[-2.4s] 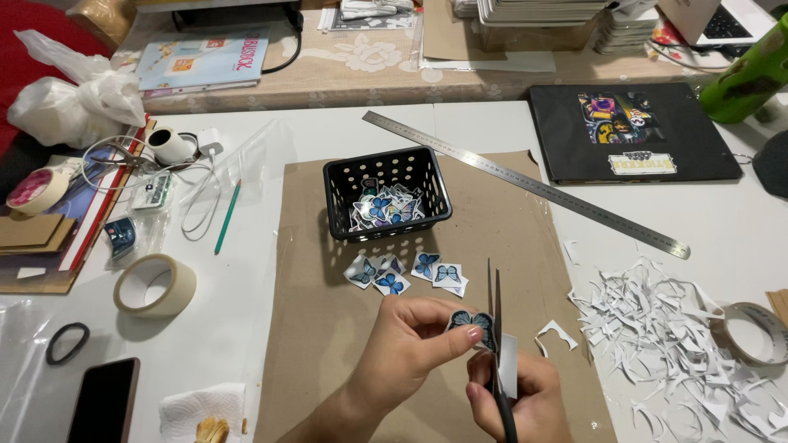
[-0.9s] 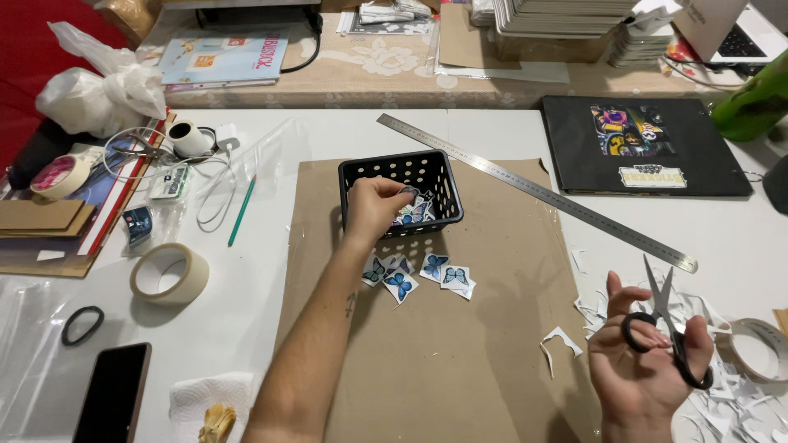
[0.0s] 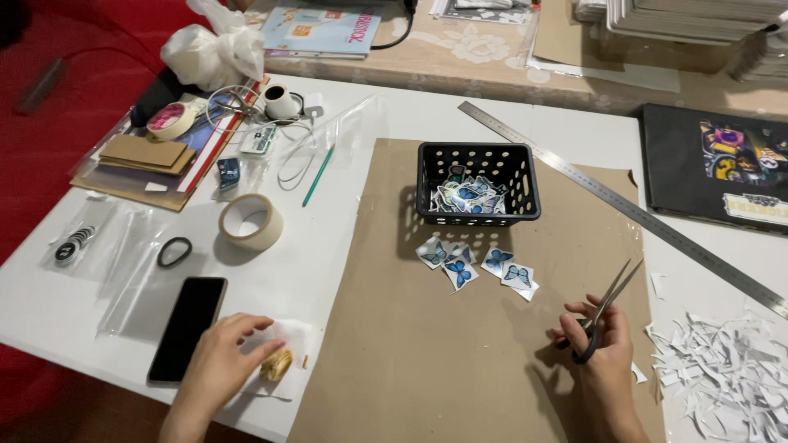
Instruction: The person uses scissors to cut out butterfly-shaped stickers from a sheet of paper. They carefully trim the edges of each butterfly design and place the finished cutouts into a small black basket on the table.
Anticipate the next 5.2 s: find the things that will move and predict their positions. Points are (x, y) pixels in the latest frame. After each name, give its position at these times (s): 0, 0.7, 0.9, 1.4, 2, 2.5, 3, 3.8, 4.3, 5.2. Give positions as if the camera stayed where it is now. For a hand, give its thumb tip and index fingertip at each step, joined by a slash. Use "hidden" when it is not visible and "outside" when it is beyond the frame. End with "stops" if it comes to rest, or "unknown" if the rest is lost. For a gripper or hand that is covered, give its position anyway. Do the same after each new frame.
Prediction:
black-handled scissors: (595, 320) (555, 318) (523, 318) (501, 314) (507, 317) (505, 316) (504, 315) (508, 320) (510, 320) (504, 319)
piece of pastry: (277, 364) (280, 347) (274, 344) (267, 335) (248, 345) (269, 345) (290, 362) (279, 366) stops
white paper napkin: (278, 354) (278, 354) (278, 354) (278, 354) (278, 354) (278, 354) (278, 354) (278, 354) (278, 354) (267, 326)
left hand: (282, 343)/(274, 326) (286, 360)/(284, 339) (278, 357)/(271, 344) (281, 348)/(266, 346) (252, 343)/(230, 343) (260, 347)/(253, 337) (289, 368)/(291, 355) unknown
right hand: (569, 316)/(586, 299) (532, 332)/(554, 304) (524, 342)/(524, 310) (505, 346)/(502, 309) (506, 343)/(506, 312) stops

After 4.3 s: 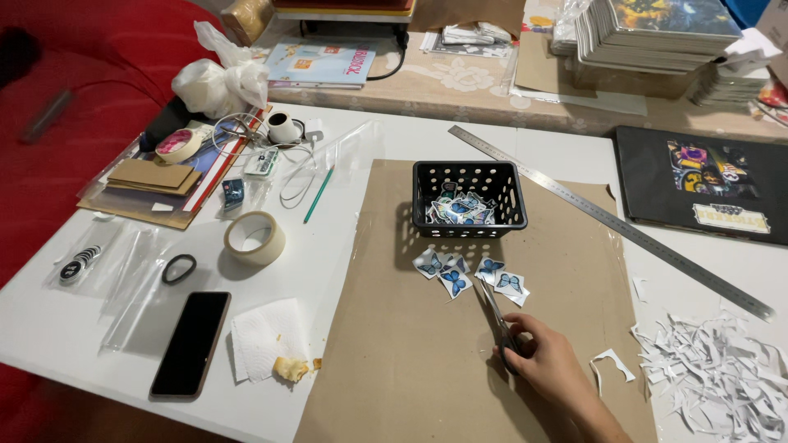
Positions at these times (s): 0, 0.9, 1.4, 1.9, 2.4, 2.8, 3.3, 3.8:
left hand: outside (296, 378)/(304, 368) unknown
right hand: (499, 351)/(501, 325) (496, 350)/(498, 323) (496, 350)/(497, 324) (496, 344)/(501, 318) (491, 343)/(499, 314) (504, 331)/(511, 310) (489, 344)/(498, 323) (487, 341)/(496, 333)

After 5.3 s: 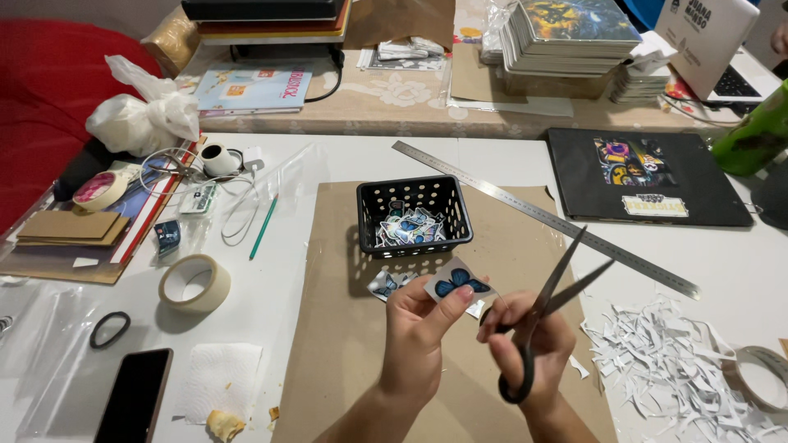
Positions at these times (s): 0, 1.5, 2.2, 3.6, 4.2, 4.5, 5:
black-handled scissors: (534, 317) (491, 335) (487, 338) (485, 346) stops
left hand: (472, 292)/(474, 295) (473, 300)/(482, 298) (468, 296)/(476, 293) (465, 300)/(459, 316) (467, 300)/(461, 313) (467, 302)/(464, 311) (464, 301)/(462, 306)
right hand: (487, 332)/(503, 323) (462, 347)/(475, 357) (462, 353)/(472, 359) (458, 365)/(468, 369) stops

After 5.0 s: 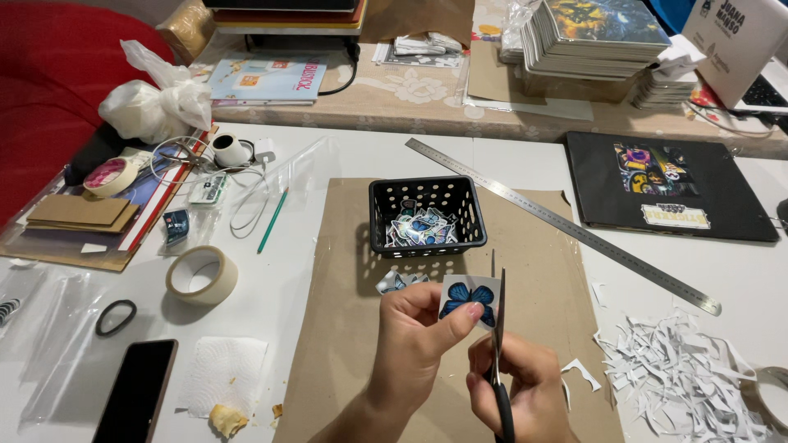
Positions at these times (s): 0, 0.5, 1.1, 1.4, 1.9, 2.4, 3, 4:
black-handled scissors: (496, 353) (494, 350) (497, 350) (499, 349) (500, 350) (502, 351) (513, 346) (510, 345)
blue butterfly sticker: (469, 303) (466, 299) (471, 306) (474, 309) (477, 312) (479, 315) (494, 314) (485, 310)
left hand: (480, 307)/(478, 312) (477, 305)/(474, 311) (483, 313)/(445, 340) (486, 313)/(462, 335) (486, 318)/(469, 333) (489, 319)/(478, 333) (506, 323)/(492, 346) (497, 317)/(482, 338)
right hand: (473, 375)/(483, 379) (475, 378)/(480, 380) (476, 377)/(484, 380) (477, 375)/(482, 377) (481, 374)/(485, 377) (481, 372)/(485, 377) (487, 364)/(493, 371) (485, 364)/(492, 369)

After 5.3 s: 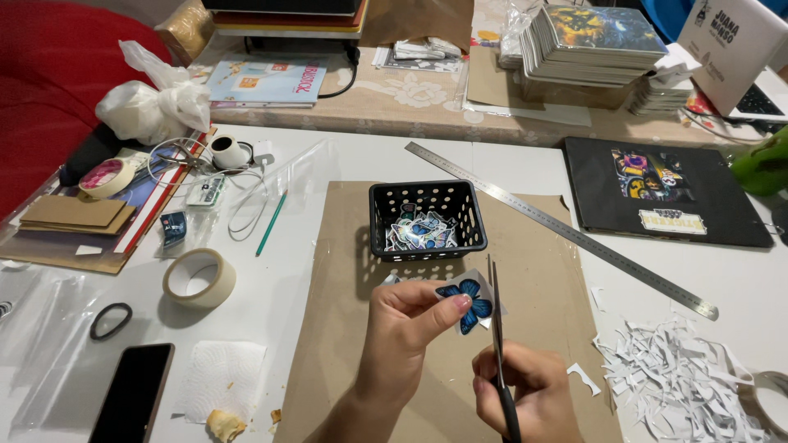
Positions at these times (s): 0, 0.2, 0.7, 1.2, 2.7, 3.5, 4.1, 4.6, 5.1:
blue butterfly sticker: (468, 303) (468, 300) (485, 305) (488, 305) (492, 310) (488, 312) (493, 317) stops
left hand: (471, 301)/(471, 308) (471, 297)/(470, 308) (493, 316)/(496, 309) (497, 318)/(500, 313) (495, 320)/(496, 316) (483, 311)/(484, 305) (488, 320)/(486, 314) (497, 323)/(494, 322) (496, 324)/(490, 327)
right hand: (481, 382)/(489, 385) (479, 383)/(486, 385) (482, 378)/(491, 381) (485, 375)/(497, 378) (496, 384)/(500, 384) (492, 393)/(496, 394) (490, 390)/(495, 390) stops

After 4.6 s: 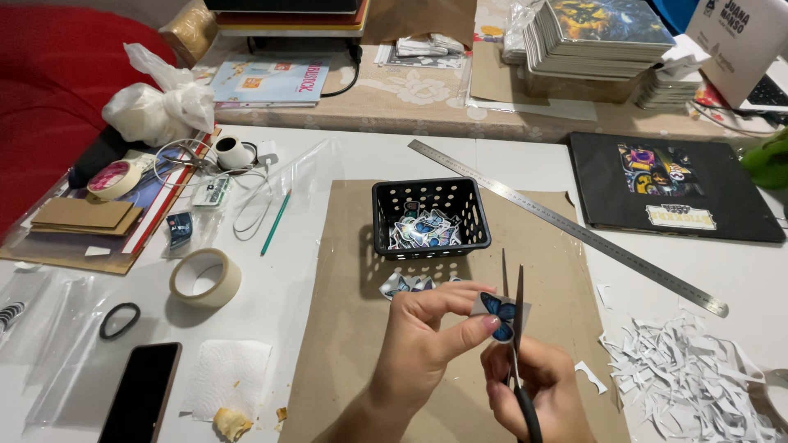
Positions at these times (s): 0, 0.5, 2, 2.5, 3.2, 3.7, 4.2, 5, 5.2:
blue butterfly sticker: (500, 317) (498, 317) (512, 333) (504, 331) (478, 323) (467, 320) (487, 303) stops
left hand: (498, 321)/(496, 320) (497, 322)/(492, 326) (506, 329)/(506, 325) (498, 319)/(497, 313) (480, 305)/(485, 299) (474, 299)/(480, 295) (497, 314)/(500, 304) (504, 319)/(505, 324) (497, 315)/(500, 316)

